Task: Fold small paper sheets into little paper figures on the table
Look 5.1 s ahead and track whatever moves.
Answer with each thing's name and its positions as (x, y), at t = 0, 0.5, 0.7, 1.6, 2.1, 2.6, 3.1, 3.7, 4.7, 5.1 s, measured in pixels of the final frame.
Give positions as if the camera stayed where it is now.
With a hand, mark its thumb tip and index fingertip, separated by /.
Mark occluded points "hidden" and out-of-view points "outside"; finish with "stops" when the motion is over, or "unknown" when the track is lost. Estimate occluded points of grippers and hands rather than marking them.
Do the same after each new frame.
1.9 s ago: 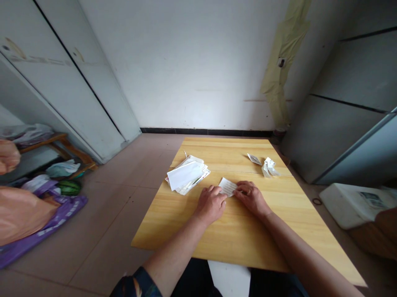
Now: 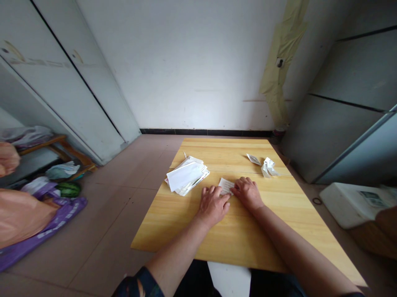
right hand: (233, 188)/(236, 189) (237, 182)/(242, 182) (242, 182)/(240, 180) (240, 195)/(236, 195) (235, 198)/(228, 193) (242, 191)/(238, 189) (244, 193)/(232, 188) (237, 197)/(232, 193) stops

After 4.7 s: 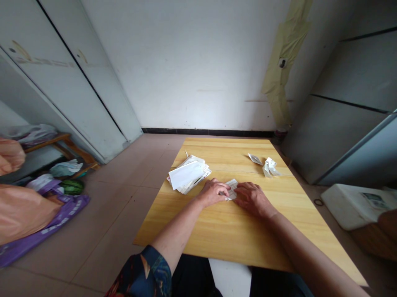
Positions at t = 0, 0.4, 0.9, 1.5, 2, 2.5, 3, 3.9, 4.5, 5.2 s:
left hand: (227, 198)/(228, 199) (228, 195)/(229, 195) (229, 201)/(231, 197) (226, 192)/(228, 197) (226, 190)/(225, 194) (227, 190)/(224, 193) (229, 191)/(225, 193) (228, 192)/(224, 193) (222, 189)/(225, 188) (234, 214)/(233, 199)

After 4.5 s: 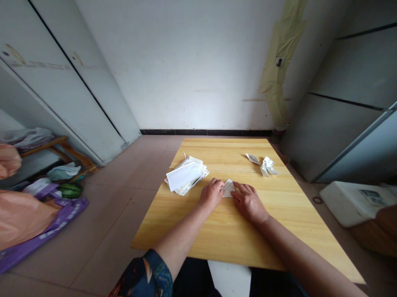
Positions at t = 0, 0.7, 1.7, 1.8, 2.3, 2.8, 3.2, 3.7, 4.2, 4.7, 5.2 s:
small white printed paper sheet: (228, 188) (227, 188) (229, 187) (229, 187) (230, 187) (230, 184) (228, 176) stops
left hand: (221, 189)/(223, 188) (232, 215)/(231, 199) (224, 201)/(230, 198) (224, 201)/(231, 197) (223, 201)/(231, 197) (225, 198)/(230, 195) (226, 185)/(226, 183) (229, 190)/(229, 182) stops
right hand: (235, 196)/(230, 194) (235, 197)/(231, 194) (235, 199)/(227, 196) (235, 199)/(227, 197) (240, 199)/(234, 200) (233, 194)/(231, 186) (230, 183)/(230, 179) (232, 185)/(229, 180) (237, 181)/(233, 175) (233, 181)/(230, 176) (235, 182)/(232, 179)

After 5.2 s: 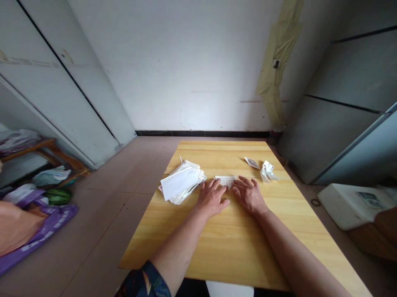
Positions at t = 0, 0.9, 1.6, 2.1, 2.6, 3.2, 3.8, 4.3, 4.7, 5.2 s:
left hand: (228, 201)/(227, 189) (229, 203)/(230, 193) stops
right hand: (234, 188)/(230, 185) (236, 184)/(235, 178) (233, 184)/(233, 182) (232, 184)/(229, 185) (232, 184)/(229, 176) (231, 183)/(228, 182) (232, 185)/(228, 182) (230, 185)/(228, 185) stops

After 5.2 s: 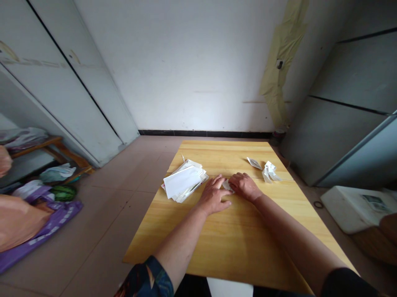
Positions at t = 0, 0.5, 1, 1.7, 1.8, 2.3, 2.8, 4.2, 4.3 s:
left hand: (230, 203)/(232, 194) (229, 203)/(232, 194) (229, 203)/(232, 193) (229, 203)/(232, 193) (229, 203)/(232, 193) (233, 203)/(232, 183) (235, 202)/(232, 188) (236, 202)/(229, 185) (236, 202)/(228, 184)
right hand: (231, 184)/(230, 185) (238, 187)/(233, 183) (241, 187)/(240, 189) (241, 190)/(241, 194) (241, 191)/(241, 195) (241, 193)/(239, 195) (242, 192)/(238, 192) stops

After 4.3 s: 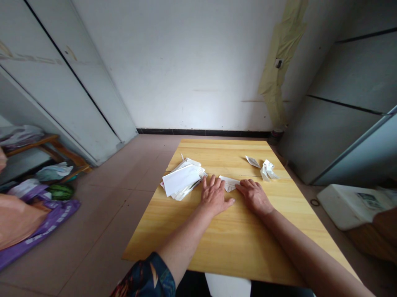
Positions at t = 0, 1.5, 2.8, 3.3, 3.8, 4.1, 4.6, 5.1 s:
left hand: (234, 200)/(227, 183) (220, 184)/(219, 168) (219, 187)/(220, 190) (220, 186)/(219, 190) (221, 186)/(218, 189) (221, 186)/(218, 188) (220, 186)/(217, 187) (218, 186)/(217, 184)
right hand: (239, 192)/(236, 190) (233, 180)/(232, 183) (239, 186)/(240, 190) (238, 186)/(240, 191) (238, 186)/(240, 189) stops

